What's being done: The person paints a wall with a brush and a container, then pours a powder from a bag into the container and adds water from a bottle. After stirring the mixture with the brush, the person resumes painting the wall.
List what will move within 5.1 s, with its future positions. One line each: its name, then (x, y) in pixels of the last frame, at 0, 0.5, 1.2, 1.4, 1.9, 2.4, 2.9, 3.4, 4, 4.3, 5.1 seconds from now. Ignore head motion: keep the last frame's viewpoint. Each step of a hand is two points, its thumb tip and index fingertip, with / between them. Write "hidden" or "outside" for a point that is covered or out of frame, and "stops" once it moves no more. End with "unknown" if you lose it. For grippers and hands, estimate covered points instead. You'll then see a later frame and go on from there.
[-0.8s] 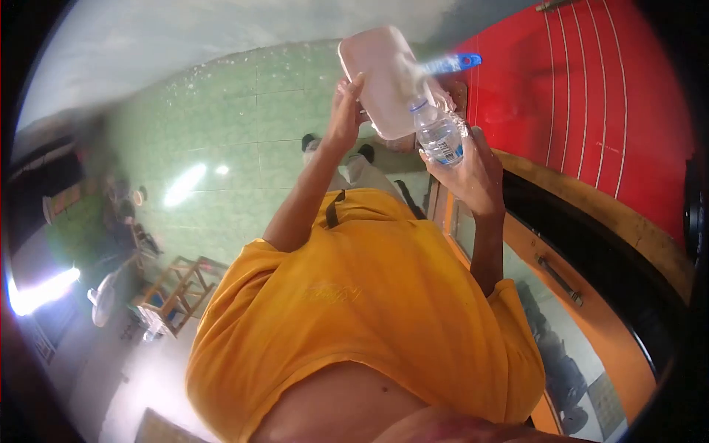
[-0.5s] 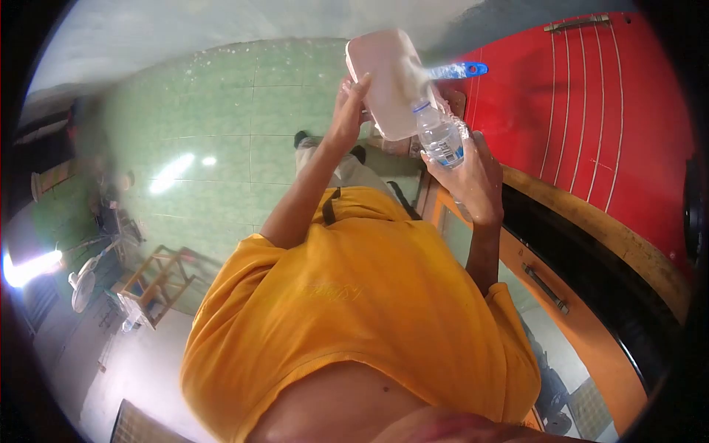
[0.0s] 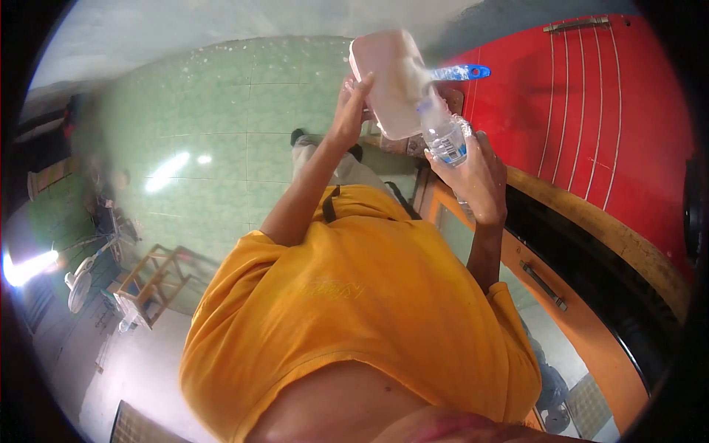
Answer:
white rectangular plastic container: (392, 84) (395, 86) (399, 86) (399, 86) (399, 87) (400, 85) (384, 100) (366, 98) (318, 87) (247, 70) (196, 50)
blue-handled paintbrush: (448, 74) (449, 77) (452, 80) (452, 80) (451, 81) (448, 75) (432, 91) (415, 87) (378, 80) (269, 69) (198, 8)
clear plastic water bottle: (446, 140) (447, 143) (447, 146) (448, 146) (447, 148) (452, 147) (436, 137) (432, 131) (438, 134) stops
left hand: (367, 77)/(370, 78) (371, 79)/(373, 81) (376, 79)/(377, 79) (376, 78)/(379, 79) (376, 78)/(379, 81) (374, 75)/(379, 76) (361, 92)/(361, 92) (338, 90)/(343, 88) (285, 76)/(304, 74) (213, 67)/(238, 62) (164, 56)/(187, 50)
right hand: (434, 155)/(461, 124) (436, 157)/(463, 127) (438, 161)/(463, 136) (438, 160)/(465, 133) (438, 160)/(464, 134) (447, 149)/(466, 133) (428, 139)/(454, 130) (421, 133)/(448, 124) (373, 96)/(387, 85) (257, 64)/(269, 68) (188, 10)/(199, 15)

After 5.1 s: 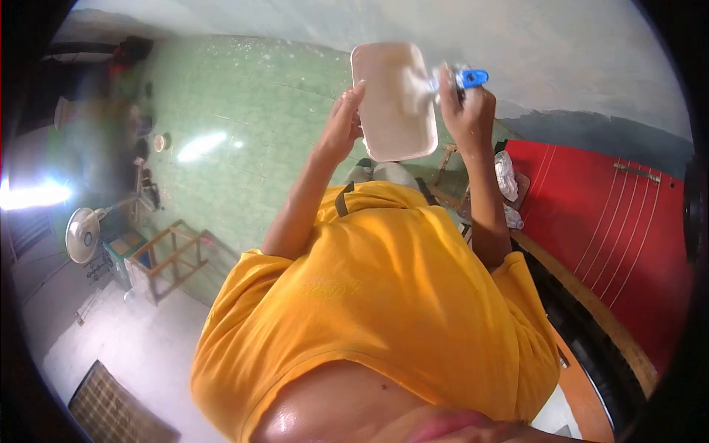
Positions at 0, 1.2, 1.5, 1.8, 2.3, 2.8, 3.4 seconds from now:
white rectangular plastic container: (394, 102) (201, 47) (192, 21) (190, 4) (181, 5) (171, 19) (146, 35)
blue-handled paintbrush: (449, 82) (204, 17) outside outside outside (161, 1) (139, 22)
left hand: (356, 86)/(373, 87) (174, 50)/(197, 45) (169, 25)/(189, 20) (167, 9)/(186, 4) (164, 5)/(182, 2) (158, 15)/(175, 15) (135, 31)/(151, 27)
right hand: (439, 76)/(441, 86) (194, 18)/(203, 20) outside outside outside outside/(162, 1) (137, 20)/(141, 19)

